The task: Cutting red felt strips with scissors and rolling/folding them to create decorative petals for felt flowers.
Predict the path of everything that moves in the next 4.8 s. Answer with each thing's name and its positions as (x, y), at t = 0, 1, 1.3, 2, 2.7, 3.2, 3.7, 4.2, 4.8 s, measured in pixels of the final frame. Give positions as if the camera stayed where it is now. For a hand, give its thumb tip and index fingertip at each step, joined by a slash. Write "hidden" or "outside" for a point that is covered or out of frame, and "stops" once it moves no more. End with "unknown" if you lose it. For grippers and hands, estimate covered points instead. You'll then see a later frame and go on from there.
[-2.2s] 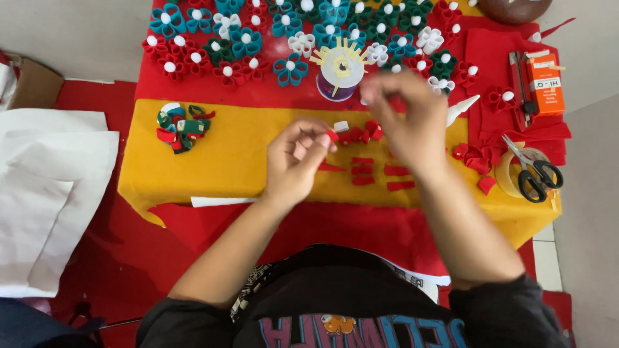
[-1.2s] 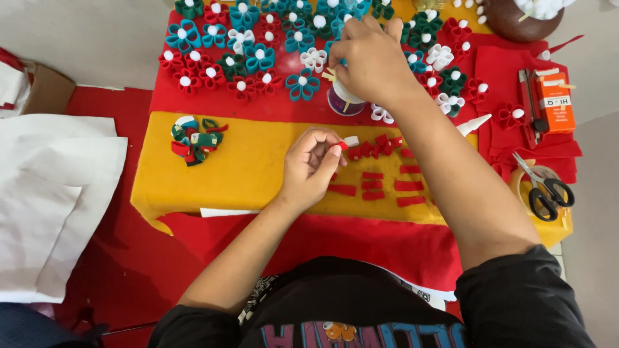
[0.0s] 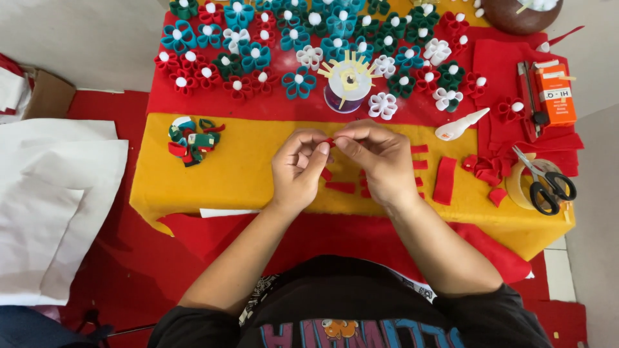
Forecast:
red felt strip: (330, 143) (330, 144) (329, 144) (336, 154) (334, 151) (338, 154) (342, 156) (347, 157) (347, 156)
left hand: (324, 144)/(327, 141) (325, 145)/(326, 142) (326, 146)/(327, 143) (339, 155)/(339, 150) (340, 156)/(339, 147) (341, 164)/(336, 151) (347, 165)/(342, 152) (344, 159)/(347, 155) (343, 159)/(347, 152)
right hand: (334, 141)/(336, 137) (334, 142)/(335, 138) (332, 144)/(334, 139) (345, 152)/(348, 140) (357, 146)/(361, 140) (347, 154)/(351, 146) (347, 158)/(350, 152) (350, 158)/(350, 148) (350, 161)/(365, 139)

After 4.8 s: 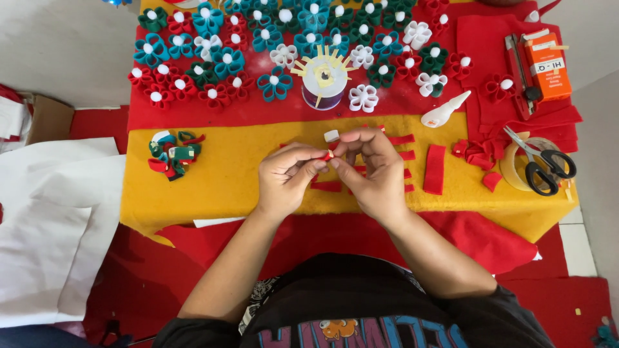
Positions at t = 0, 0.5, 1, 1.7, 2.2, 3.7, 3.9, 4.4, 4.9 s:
red felt strip: (326, 157) (326, 155) (325, 157) (326, 157) (326, 155) (334, 156) (333, 156) (375, 134) (342, 159)
left hand: (323, 159)/(326, 153) (321, 155)/(320, 148) (321, 156)/(319, 148) (321, 156)/(321, 150) (320, 155)/(318, 150) (329, 160)/(329, 150) (326, 159)/(326, 153) (294, 145)/(296, 140) (304, 145)/(305, 141)
right hand: (329, 161)/(341, 138) (334, 161)/(337, 145) (324, 164)/(329, 151) (327, 162)/(328, 156) (333, 161)/(330, 153) (340, 160)/(339, 156) (339, 159)/(339, 156) (377, 140)/(376, 135) (358, 160)/(356, 157)

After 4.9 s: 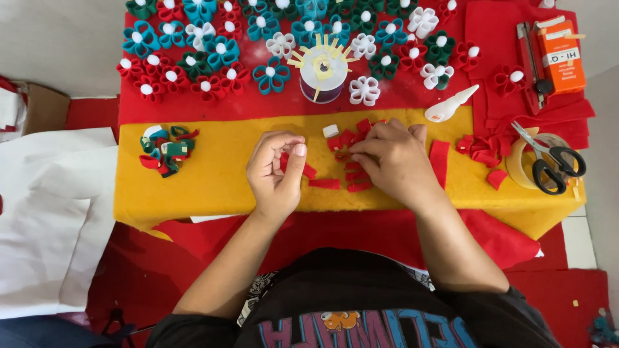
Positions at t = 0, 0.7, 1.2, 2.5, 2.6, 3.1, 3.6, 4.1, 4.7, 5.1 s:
red felt strip: (403, 134) (403, 134) (403, 134) (403, 134) (404, 132) (424, 140) (443, 148) (420, 134) (371, 172) (367, 179)
red felt strip: hidden hidden hidden hidden hidden (404, 149) (409, 135) stops
left hand: (302, 142)/(303, 138) (309, 145)/(307, 144) (312, 147)/(309, 147) (319, 149)/(322, 157) (318, 148)/(321, 158) (335, 171)/(331, 165) (355, 170)/(353, 168) (355, 171)/(353, 171) (363, 173)/(363, 171) (358, 177)/(359, 178)
right hand: (359, 157)/(357, 154) (437, 137)/(447, 135) (514, 211)/(506, 201) (407, 135)/(410, 134) (410, 135)/(412, 135) (427, 155)/(433, 154) (427, 142)/(423, 139) (435, 145)/(411, 128) (367, 192)/(366, 186) (360, 196)/(358, 186)

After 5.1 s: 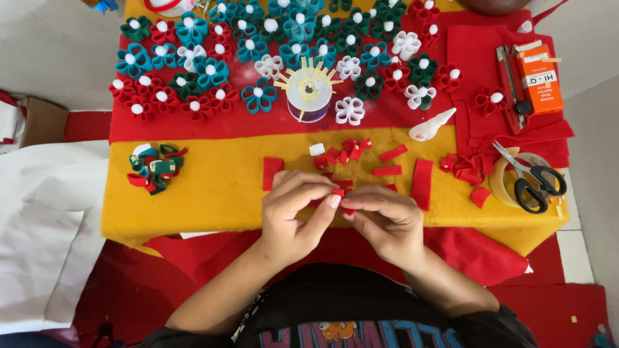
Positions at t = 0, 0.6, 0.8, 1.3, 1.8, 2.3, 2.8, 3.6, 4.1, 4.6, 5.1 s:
red felt strip: (342, 199) (348, 208) (348, 209) (346, 213) (342, 211) (322, 197) (321, 191) stops
left hand: (337, 196)/(338, 196) (338, 208)/(344, 210) (336, 208)/(343, 212) (332, 211)/(339, 215) (340, 214)/(344, 207) (330, 198)/(329, 197) (328, 191)/(324, 193) stops
right hand: (342, 213)/(339, 204) (346, 213)/(353, 203) (344, 214)/(351, 204) (339, 217)/(346, 210) (343, 221)/(352, 212) (377, 123)/(373, 120) (333, 54)/(338, 57) (289, 69)/(293, 78) (285, 66)/(294, 79) (295, 53)/(295, 51) (298, 50)/(302, 53)

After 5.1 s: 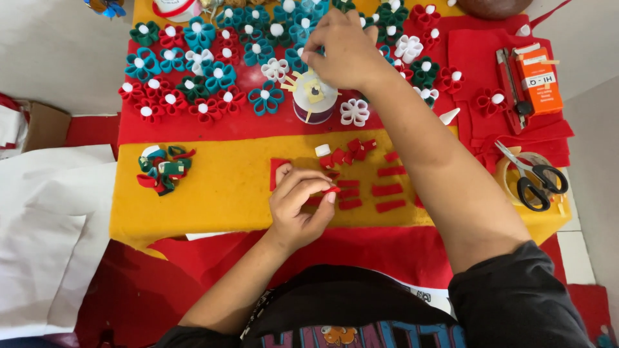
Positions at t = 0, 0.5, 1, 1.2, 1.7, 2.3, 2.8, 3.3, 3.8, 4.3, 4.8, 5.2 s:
red felt strip: (331, 189) (331, 189) (329, 186) (331, 189) (338, 198) (340, 201) (341, 203) (343, 206) (335, 203) (338, 203) (352, 205) (352, 205)
small piece of yellow tape: hidden hidden hidden (343, 169) (353, 199) (351, 203) (349, 200) (350, 203) (353, 201) stops
left hand: (333, 190)/(331, 191) (332, 189)/(332, 190) (331, 187)/(327, 186) (333, 189)/(330, 188) (342, 197)/(340, 198) (340, 199)/(341, 199) (340, 202)/(341, 204) (344, 207)/(345, 206) (340, 202)/(339, 202) (343, 203)/(346, 201) (345, 198)/(351, 201) (346, 199)/(350, 197)
right hand: (303, 55)/(307, 57) (315, 56)/(314, 63) (318, 89)/(319, 92) (349, 171)/(355, 167) (354, 209)/(362, 198) (351, 213)/(361, 206) (349, 207)/(359, 201) (348, 211)/(359, 200) (356, 208)/(361, 189) (362, 211)/(369, 206) (355, 205)/(355, 203) (353, 211)/(358, 204)

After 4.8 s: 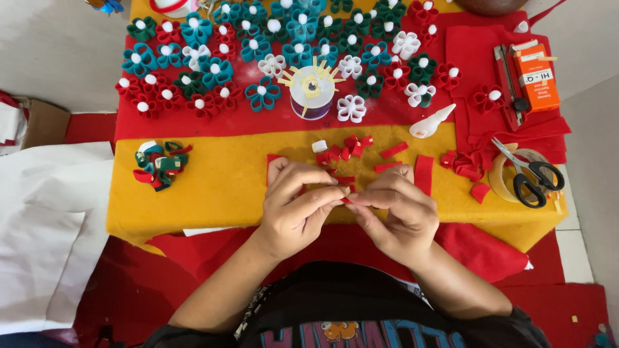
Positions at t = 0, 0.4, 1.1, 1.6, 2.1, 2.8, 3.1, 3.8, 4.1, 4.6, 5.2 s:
red felt strip: (346, 200) (346, 200) (345, 199) (341, 194) (337, 193) (343, 197) (343, 201) (340, 204) (339, 200) (332, 197) (340, 205)
black-handled scissors: (525, 171) (525, 171) (525, 171) (525, 171) (525, 171) (525, 171) (525, 171) (525, 171) (525, 171) (524, 172) (526, 218)
small piece of yellow tape: (346, 191) (347, 194) (352, 200) (353, 192) (345, 182) (352, 198) (352, 198) (353, 205) (351, 201) (346, 191) (354, 200)
left hand: (339, 193)/(346, 196) (340, 194)/(345, 192) (343, 195)/(344, 194) (340, 193)/(338, 192) (341, 192)/(339, 189) (342, 196)/(342, 193) (341, 196)/(343, 193) (343, 203)/(342, 198) (344, 201)/(341, 198) (337, 198)/(337, 194) (346, 206)/(347, 200)
right hand: (350, 200)/(350, 198) (348, 206)/(353, 199) (358, 199)/(359, 195) (354, 198)/(360, 190) (352, 198)/(364, 187) (360, 201)/(359, 194) (362, 200)/(365, 191) (356, 201)/(356, 194) (356, 200)/(359, 193) (537, 176)/(540, 159) (493, 220)/(521, 201)

